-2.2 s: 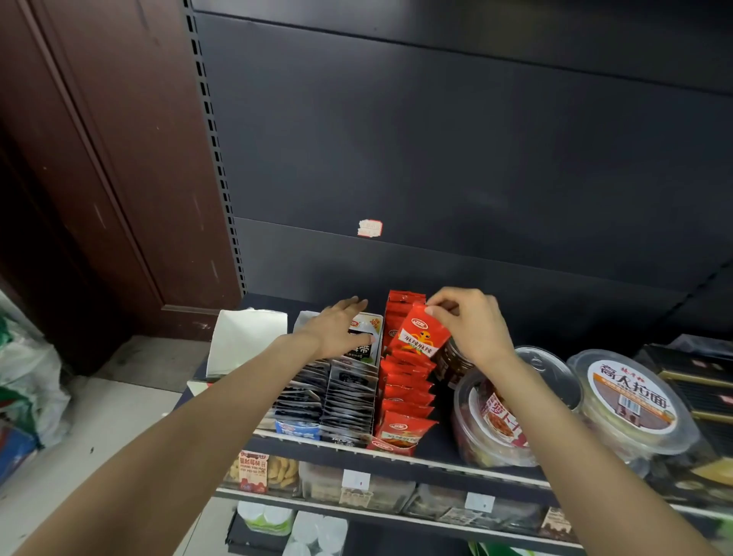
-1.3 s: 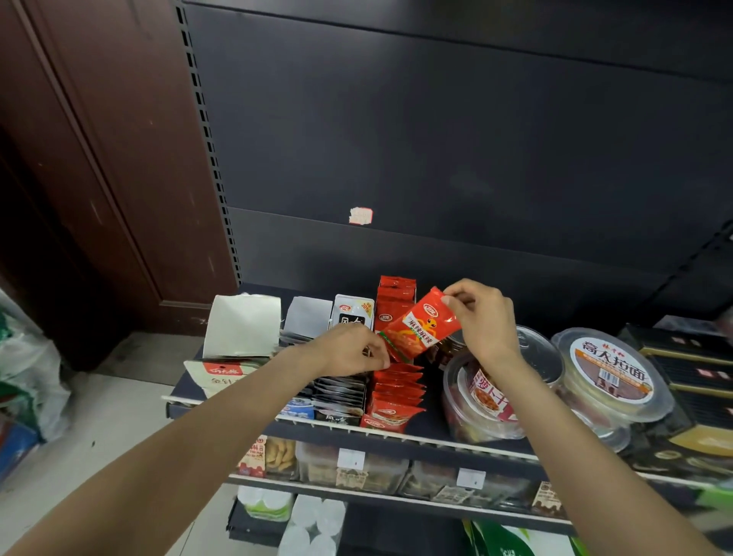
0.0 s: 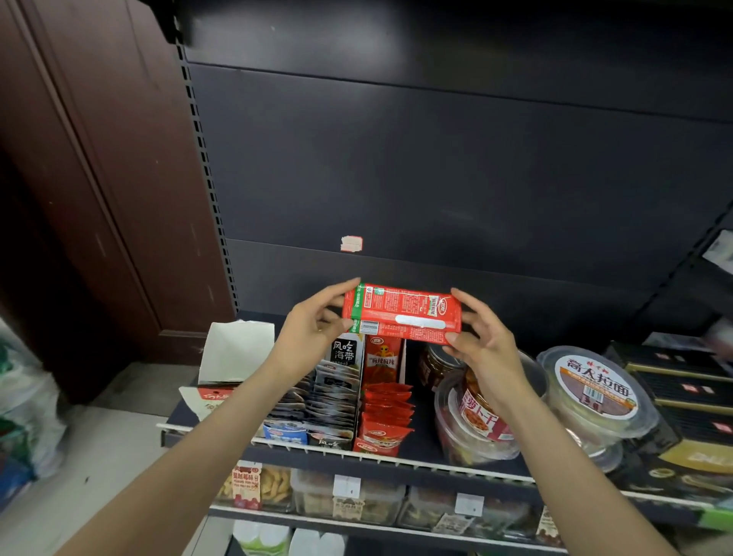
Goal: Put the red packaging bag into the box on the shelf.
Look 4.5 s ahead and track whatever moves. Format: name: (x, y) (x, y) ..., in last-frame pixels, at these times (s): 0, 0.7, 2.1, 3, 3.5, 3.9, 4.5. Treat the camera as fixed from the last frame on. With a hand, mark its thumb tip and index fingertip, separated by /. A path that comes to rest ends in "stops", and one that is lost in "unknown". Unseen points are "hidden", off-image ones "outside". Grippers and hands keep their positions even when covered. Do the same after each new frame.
red snack packet: (402, 314) (402, 308) (379, 352) (381, 362) stops
red snack packet: hidden hidden hidden (385, 392) (409, 313) (398, 308) (396, 324)
left hand: (351, 320)/(359, 278) (345, 306)/(355, 299) (372, 388)/(378, 379) (348, 381)/(350, 367) (362, 314)/(369, 325) (347, 314)/(350, 297) (346, 330)/(349, 287)
right hand: (443, 330)/(450, 292) (451, 310)/(441, 294) (393, 341)/(382, 328) (396, 368)/(387, 362) (455, 294)/(448, 292) (454, 304)/(443, 295) (439, 332)/(445, 302)

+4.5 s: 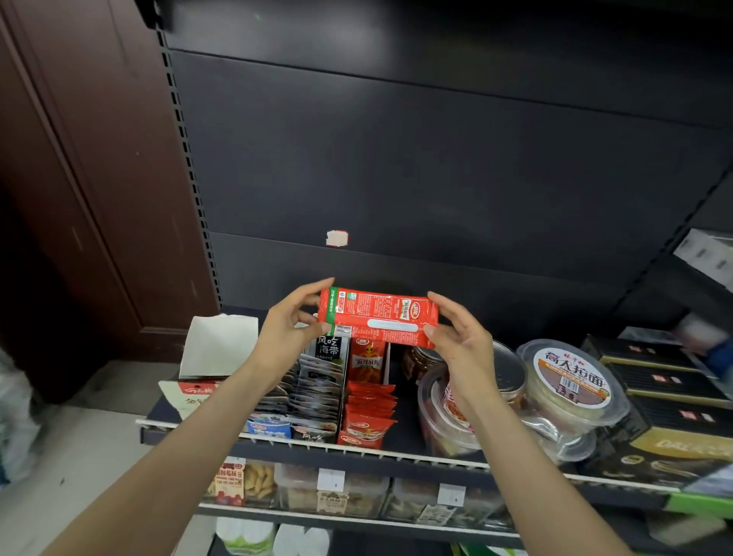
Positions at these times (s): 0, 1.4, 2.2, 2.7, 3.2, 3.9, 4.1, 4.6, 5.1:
red snack packet: (379, 316) (372, 336) (366, 362) (367, 354) stops
red snack packet: hidden hidden hidden hidden (354, 390) (389, 314) (395, 305) (410, 290) (416, 296)
left hand: (330, 323)/(333, 280) (321, 359)/(324, 344) (321, 364)/(327, 354) (329, 363)/(331, 349) (327, 376)/(328, 352) (342, 300)/(349, 325) (350, 307)/(358, 312) (345, 286)/(351, 251) (342, 288)/(353, 253)
right hand: (422, 325)/(428, 294) (387, 305)/(385, 292) (375, 340)/(370, 331) (368, 364)/(362, 355) (361, 376)/(361, 373) (435, 284)/(434, 284) (444, 285)/(443, 277) (439, 307)/(440, 276) (441, 312)/(449, 274)

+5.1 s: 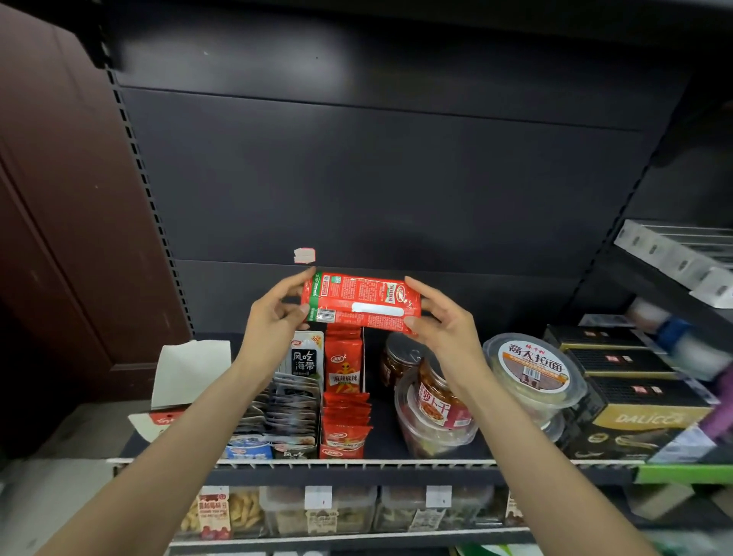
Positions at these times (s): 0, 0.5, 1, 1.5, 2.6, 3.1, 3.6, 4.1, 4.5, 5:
red snack packet: (361, 302) (354, 306) (336, 351) (320, 356) (316, 367) stops
red snack packet: hidden hidden hidden hidden (337, 381) (342, 306) (339, 288) (334, 293) (328, 313) (345, 353)
left hand: (307, 302)/(314, 269) (300, 302)/(316, 310) (291, 374)/(299, 364) (294, 375)/(304, 371) (298, 377)/(299, 369) (303, 306)/(310, 327) (304, 306)/(297, 271) (299, 307)/(291, 263) (288, 322)/(298, 315) (291, 379)/(295, 364)
right hand: (402, 316)/(405, 280) (405, 298)/(401, 288) (360, 331)/(356, 322) (348, 347)/(336, 343) (340, 357)/(331, 352) (380, 276)/(373, 269) (397, 283)/(387, 273) (381, 304)/(388, 271) (376, 303)/(371, 295) (364, 331)/(363, 325)

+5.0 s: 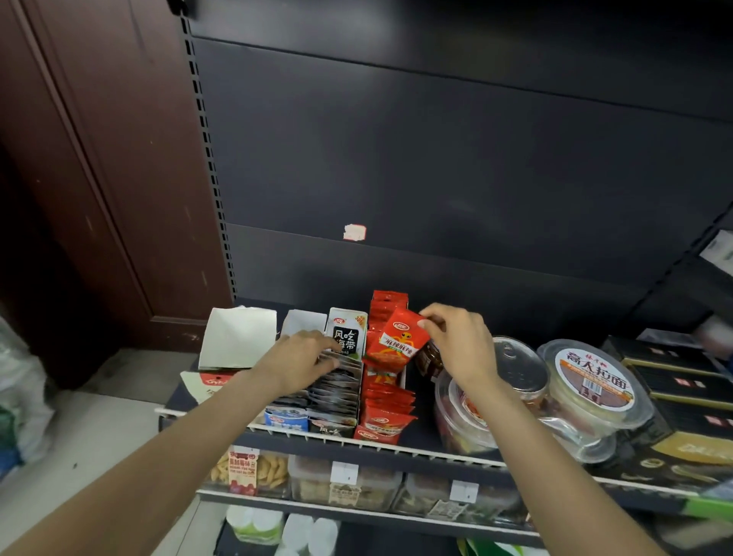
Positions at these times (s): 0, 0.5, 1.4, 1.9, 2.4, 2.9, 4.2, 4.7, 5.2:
red snack packet: (399, 340) (396, 339) (382, 363) (382, 363) (382, 363) (382, 363) (382, 363) hidden hidden
red snack packet: hidden hidden (384, 385) (395, 368) (428, 287) (418, 270) (410, 341) (395, 345) (380, 352)
left hand: (337, 358)/(339, 343) (337, 363)/(348, 347) (344, 377)/(346, 344) (347, 361)/(345, 341) (363, 281)/(374, 308) (360, 273)/(353, 244) (346, 354)/(345, 332) (341, 378)/(344, 347) (341, 378)/(345, 348)
right hand: (418, 319)/(417, 313) (422, 315)/(417, 304) (380, 378)/(377, 364) (403, 334)/(392, 327) (471, 262)/(460, 260) (470, 272)/(460, 259) (422, 320)/(424, 311) (404, 321)/(400, 307) (387, 326)/(385, 318)

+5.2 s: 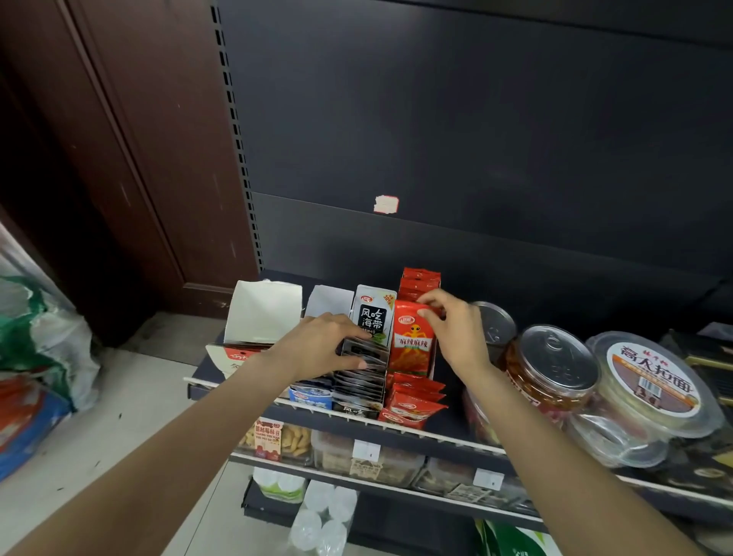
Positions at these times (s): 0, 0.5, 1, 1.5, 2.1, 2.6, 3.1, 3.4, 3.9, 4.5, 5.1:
red snack packet: (412, 338) (416, 355) (424, 366) (424, 366) (424, 366) (424, 366) (424, 366) (424, 366) hidden hidden hidden
red snack packet: hidden hidden (417, 377) (454, 324) (466, 244) (460, 258) (450, 270) (456, 308) (422, 354) (409, 360) (409, 360)
red snack packet: hidden hidden hidden hidden hidden hidden hidden hidden hidden (416, 382) (425, 367)
left hand: (368, 360)/(373, 329) (376, 349)/(374, 326) (377, 343)/(379, 334) (397, 288)/(396, 299) (401, 264)/(402, 236) (399, 255)/(394, 202) (387, 265)/(392, 258) (388, 311)/(379, 288) (376, 371)/(380, 330) (376, 362)/(379, 331) (376, 352)/(376, 331)
right hand: (418, 308)/(416, 299) (417, 338)/(415, 319) (406, 368)/(399, 363) (479, 268)/(478, 269) (531, 245)/(524, 227) (509, 264)/(518, 235) (512, 269)/(505, 253) (492, 285)/(494, 274) (439, 324)/(428, 311) (413, 360)/(409, 341) (429, 330)/(421, 327)

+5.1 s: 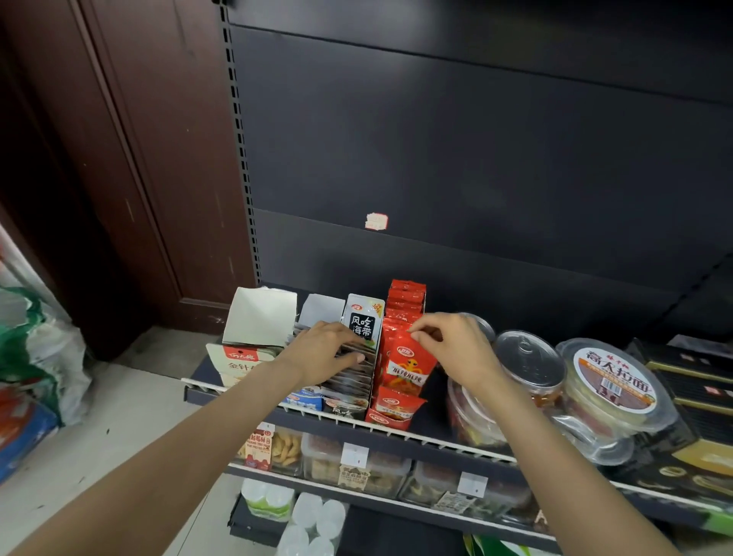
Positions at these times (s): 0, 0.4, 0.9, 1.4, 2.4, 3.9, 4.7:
red snack packet: (407, 366) (442, 282) (435, 261) (403, 284) (413, 329) (380, 365) (380, 365)
red snack packet: hidden hidden hidden hidden hidden (385, 397) (404, 300)
left hand: (363, 353)/(364, 335) (381, 285)/(387, 305) (379, 268)/(387, 255) (364, 281)/(372, 235) (355, 367)/(369, 315) (348, 381)/(360, 333) (362, 282)/(373, 306)
right hand: (411, 332)/(404, 329) (481, 252)/(478, 252) (497, 264)/(487, 253) (449, 309)/(455, 280) (444, 318)/(443, 316) (382, 387)/(389, 366) (449, 287)/(442, 277)

